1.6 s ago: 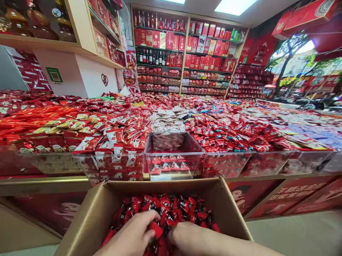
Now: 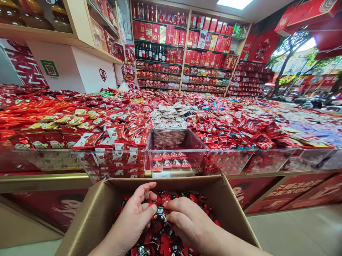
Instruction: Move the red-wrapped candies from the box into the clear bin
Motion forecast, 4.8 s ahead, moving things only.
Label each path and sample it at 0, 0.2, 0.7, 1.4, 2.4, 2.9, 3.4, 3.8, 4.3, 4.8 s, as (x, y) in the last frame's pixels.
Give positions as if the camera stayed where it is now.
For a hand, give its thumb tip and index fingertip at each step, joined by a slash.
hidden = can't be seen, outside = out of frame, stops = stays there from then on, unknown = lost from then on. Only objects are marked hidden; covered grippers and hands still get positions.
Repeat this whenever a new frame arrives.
red and black wrapped candy: (160, 210) (159, 215) (159, 212) (159, 207) (154, 149) (156, 152) hidden hidden hidden hidden
red and black wrapped candy: hidden hidden hidden hidden hidden hidden hidden hidden (161, 205) (161, 192)
right hand: (172, 223)/(167, 221) (172, 228)/(165, 223) (174, 229)/(165, 228) (169, 223)/(163, 218) (157, 152)/(160, 152) (162, 154)/(158, 153) (159, 134)/(157, 133) (174, 230)/(170, 215) (168, 210)/(169, 209) (167, 191)/(168, 195)

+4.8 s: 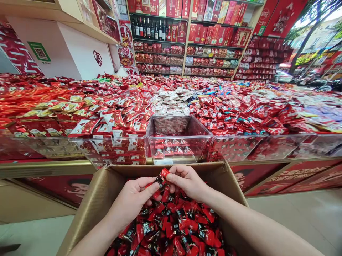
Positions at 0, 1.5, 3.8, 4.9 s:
red and black wrapped candy: hidden hidden (169, 198) (172, 175)
left hand: (161, 184)/(166, 182) (150, 178)/(152, 181) unknown
right hand: (167, 178)/(168, 181) (170, 132)/(169, 131) (179, 204)/(176, 195) (178, 182)/(176, 174)

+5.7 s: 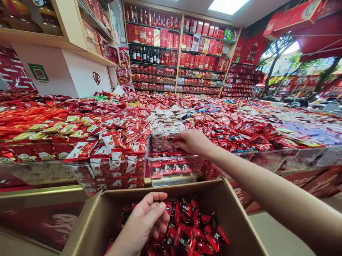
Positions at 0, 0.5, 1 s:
left hand: (166, 201)/(166, 198) (174, 216)/(175, 216) (175, 233)/(178, 228)
right hand: (178, 144)/(179, 143) (175, 153)/(175, 151) (175, 159)/(174, 159)

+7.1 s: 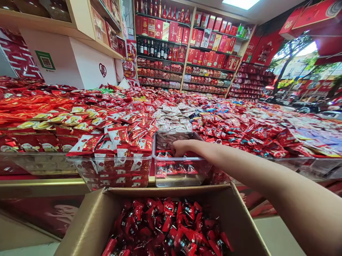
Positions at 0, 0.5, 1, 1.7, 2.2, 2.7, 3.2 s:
red and black wrapped candy: hidden hidden hidden (192, 231) (189, 218) (204, 170) hidden
right hand: (177, 160)/(175, 158) (172, 156)/(174, 152) (202, 198)/(200, 196) (200, 236)/(199, 235) (198, 230)/(196, 224) (211, 181)/(207, 178) (185, 149)/(183, 148)

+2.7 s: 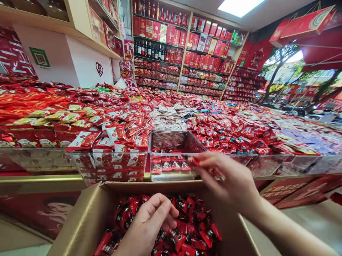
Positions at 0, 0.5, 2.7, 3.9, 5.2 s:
left hand: (172, 200)/(176, 215) (182, 233)/(181, 239) outside/(182, 248) (178, 204)/(173, 194) (179, 234)/(184, 235)
right hand: (199, 172)/(196, 169) (179, 147)/(178, 146) (190, 164)/(183, 163) (191, 227)/(187, 199) (183, 152)/(182, 152)

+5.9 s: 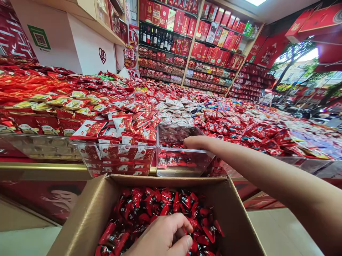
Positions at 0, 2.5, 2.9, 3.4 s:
red and black wrapped candy: hidden hidden (191, 215) (192, 207)
right hand: (190, 154)/(189, 154) (188, 231)/(182, 224) (197, 209)/(197, 218) (201, 199)/(201, 209)

